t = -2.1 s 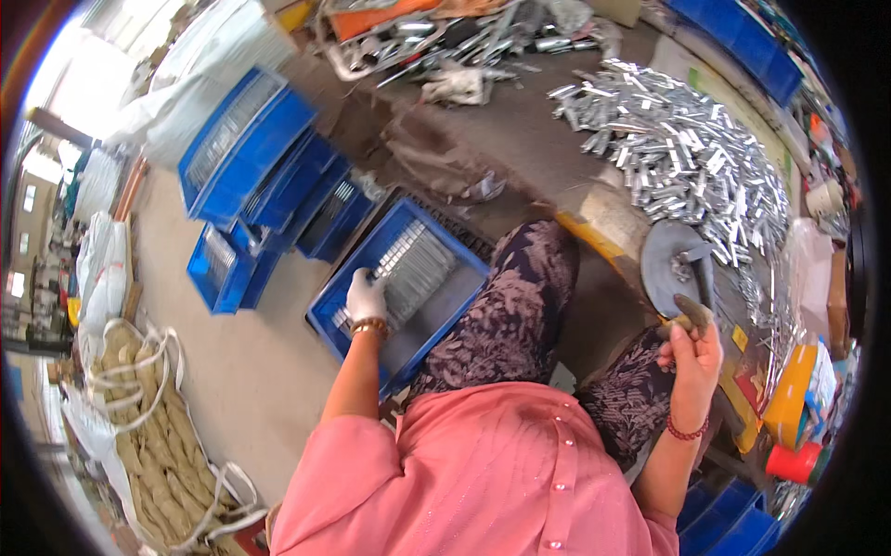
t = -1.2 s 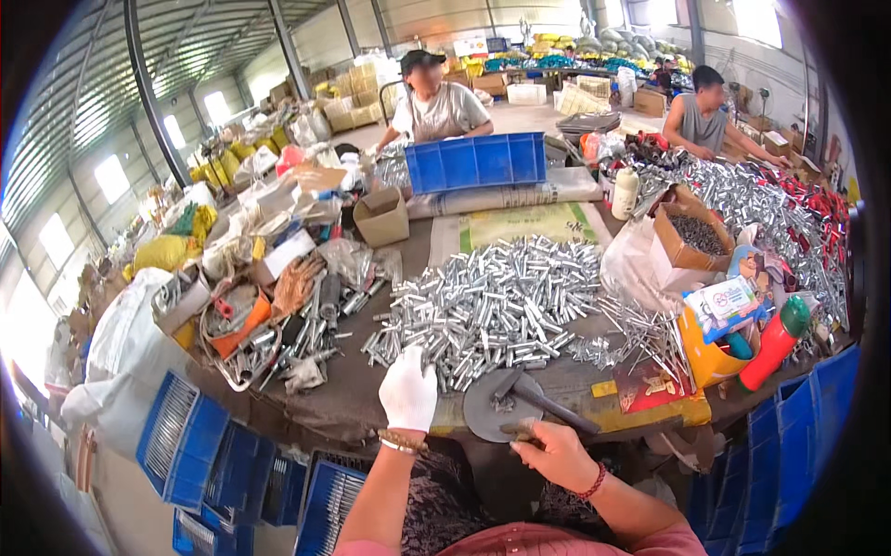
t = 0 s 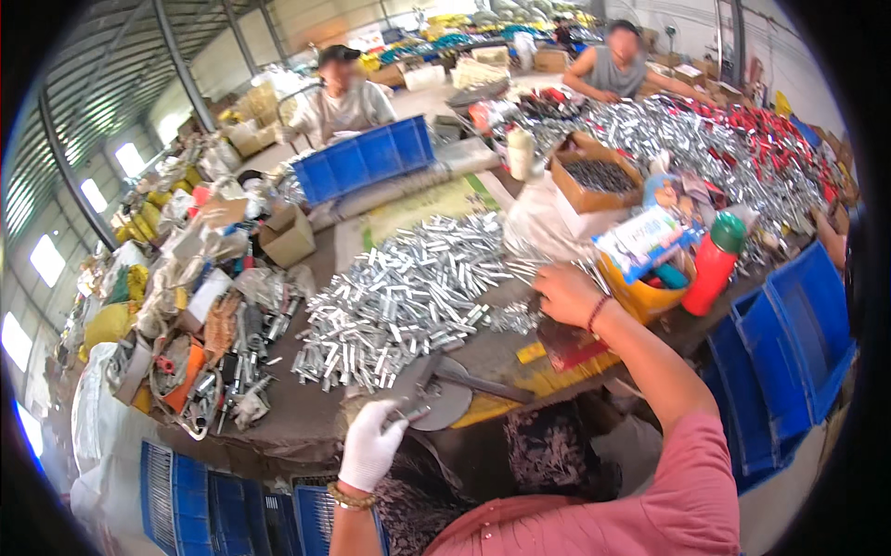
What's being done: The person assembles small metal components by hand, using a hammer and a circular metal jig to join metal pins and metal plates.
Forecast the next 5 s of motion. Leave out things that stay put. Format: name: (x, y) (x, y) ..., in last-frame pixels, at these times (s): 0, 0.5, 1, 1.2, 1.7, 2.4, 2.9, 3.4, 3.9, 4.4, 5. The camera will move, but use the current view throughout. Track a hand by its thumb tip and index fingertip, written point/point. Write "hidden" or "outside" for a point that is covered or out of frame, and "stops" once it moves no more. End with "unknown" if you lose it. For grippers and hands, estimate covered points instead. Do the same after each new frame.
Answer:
thin metal rod: hidden (553, 309) (512, 345) (442, 388) (444, 401) (441, 404) (438, 407) (436, 406) (448, 402) stops
left hand: (402, 422)/(400, 402) (407, 419)/(409, 408) (419, 411)/(414, 405) (420, 408)/(416, 404) (420, 412)/(416, 406) (419, 422)/(410, 415) stops
right hand: (546, 298)/(542, 295) (575, 306)/(567, 307) (522, 333)/(516, 316) (462, 392)/(456, 380) (476, 401)/(469, 397) (473, 404)/(475, 401) (467, 402)/(467, 403) (462, 404)/(457, 402) (535, 328)/(543, 320) (537, 326)/(546, 319) (503, 347)/(514, 336)

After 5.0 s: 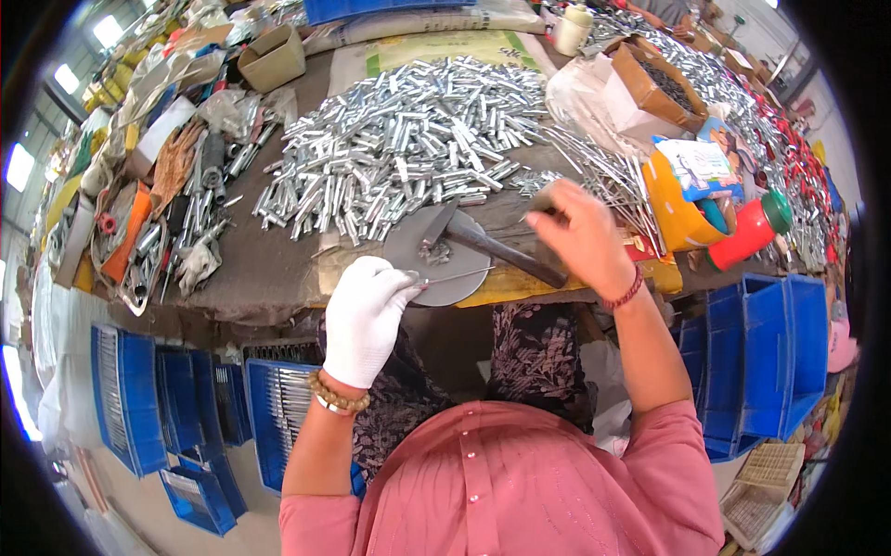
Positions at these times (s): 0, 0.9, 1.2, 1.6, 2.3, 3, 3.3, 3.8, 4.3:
dark metal hammer: (490, 246) (490, 246) (484, 244) (471, 283) (501, 232) (561, 226) stops
thin metal rod: (459, 277) (460, 275) (460, 275) (465, 269) (473, 259) (477, 280) (441, 282) stops
right hand: (531, 222)/(545, 213) (440, 285)/(439, 274) (503, 254)/(501, 232) (500, 301)/(479, 290) (519, 257)/(511, 216) (501, 282)/(500, 279) (457, 288)/(471, 281) (448, 279)/(452, 280) (428, 262)/(430, 249)

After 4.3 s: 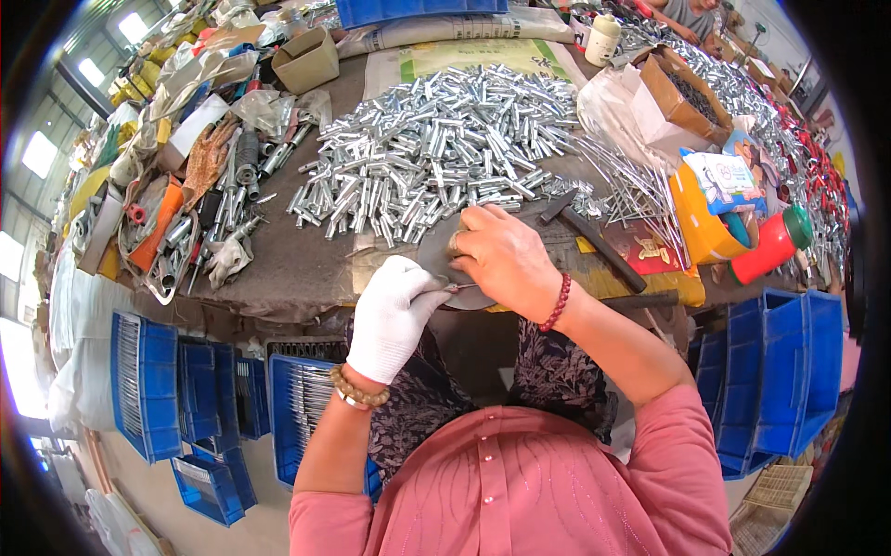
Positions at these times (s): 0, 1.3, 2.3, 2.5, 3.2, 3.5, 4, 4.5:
dark metal hammer: (588, 234) (588, 234) (515, 277) (498, 282) (505, 253) (520, 255) stops
silver metal socket: (445, 288) (439, 288) (445, 287) (443, 287) (442, 287) (445, 287) (427, 296) (311, 430)
thin metal rod: (468, 286) (487, 283) (474, 280) (475, 281) (480, 284) (478, 315) (453, 338) (333, 433)
left hand: (445, 301)/(436, 293) (440, 299)/(436, 288) (442, 298)/(438, 287) (442, 295)/(438, 284) (441, 297)/(438, 286) (440, 297)/(432, 276) (434, 318)/(407, 280) (319, 423)/(304, 420)
right hand: (458, 265)/(461, 253) (534, 255)/(533, 224) (516, 302)/(509, 284) (510, 306)/(498, 288) (518, 276)/(514, 258) (497, 333)/(509, 315) (467, 365)/(471, 340) (528, 285)/(519, 250)

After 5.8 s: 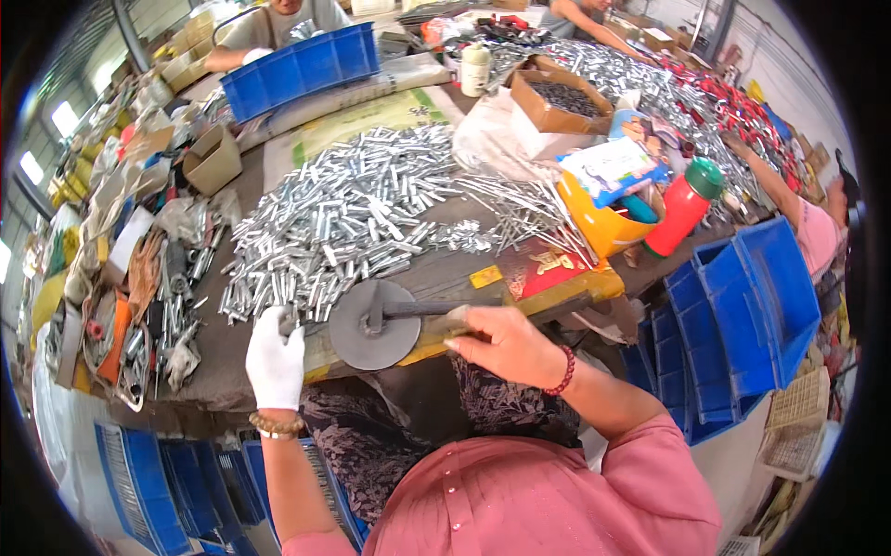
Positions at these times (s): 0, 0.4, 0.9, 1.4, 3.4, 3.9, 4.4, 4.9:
silver metal socket: (288, 320) (307, 349) (366, 353) (364, 354) (362, 367) (367, 361) stops
thin metal rod: hidden (506, 243) (474, 264) (396, 340) (400, 352) (400, 348) (404, 346) (408, 345)
left hand: (298, 330)/(287, 310) (301, 366)/(290, 345) (362, 364)/(359, 347) (370, 359)/(363, 352) (362, 375)/(355, 364) (368, 369)/(362, 358) stops
right hand: (451, 345)/(445, 328) (525, 257)/(521, 255) (483, 275)/(480, 270) (417, 336)/(417, 335) (493, 264)/(497, 254) (410, 331)/(413, 317) (384, 352)/(386, 347) (435, 321)/(429, 306)

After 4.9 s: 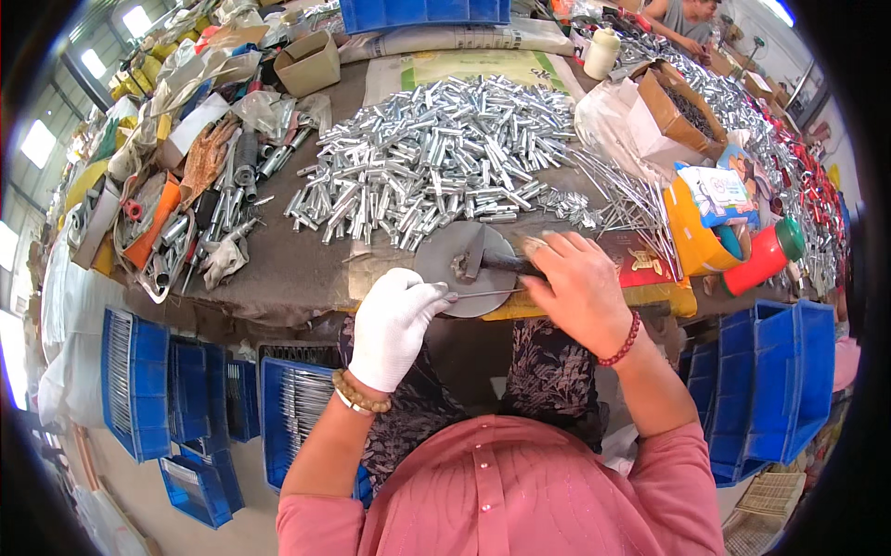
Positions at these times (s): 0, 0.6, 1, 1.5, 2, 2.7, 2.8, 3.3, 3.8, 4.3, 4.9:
dark metal hammer: (515, 264) (505, 298) (502, 297) (499, 298) (501, 297) (505, 262) (505, 258) (513, 252) stops
silver metal socket: (445, 297) (440, 296) (437, 296) (435, 297) (439, 297) (442, 298) (441, 299) (447, 298) (329, 346) (301, 443) hidden
thin metal rod: (490, 292) (492, 278) (495, 281) (493, 282) (495, 283) (485, 290) (481, 294) (469, 339) (364, 377) (326, 449) hidden
left hand: (440, 306)/(440, 290) (437, 305)/(439, 291) (442, 309)/(437, 297) (441, 309)/(434, 296) (443, 307)/(431, 299) (439, 308)/(430, 300) (440, 311)/(432, 302) (433, 318)/(414, 283) (338, 363)/(316, 342) (302, 437)/(289, 435) (270, 329)/(261, 323)
right hand: (529, 275)/(529, 258) (527, 317)/(513, 303) (534, 316)/(527, 307) (520, 321)/(504, 306) (533, 317)/(511, 294) (529, 287)/(516, 263) (525, 283)/(517, 264) (480, 366)/(484, 351) (524, 303)/(516, 269) (527, 288)/(519, 265) (514, 311)/(503, 292)

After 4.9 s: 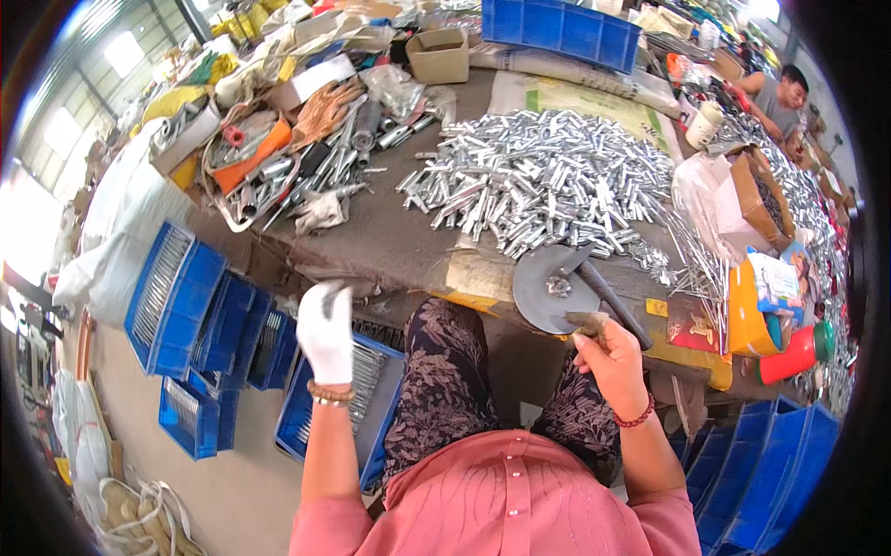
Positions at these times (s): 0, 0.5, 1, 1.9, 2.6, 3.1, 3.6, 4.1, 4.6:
silver metal socket: hidden (411, 220) (480, 274) (526, 295) (522, 303) (513, 304) (522, 313) (520, 302) hidden
left hand: (343, 292)/(335, 284) (409, 229)/(404, 211) (479, 285)/(488, 264) (523, 304)/(521, 293) (515, 308)/(516, 299) (508, 311)/(510, 300) (521, 320)/(514, 310) (520, 309)/(516, 300) (514, 302)/(518, 301)
right hand: (579, 338)/(573, 319) (606, 352)/(610, 340) (665, 302)/(665, 302) (579, 311)/(578, 312) (575, 316)/(573, 316) (582, 310)/(587, 310) (650, 297)/(660, 291) (651, 284)/(662, 281) (545, 305)/(527, 274)

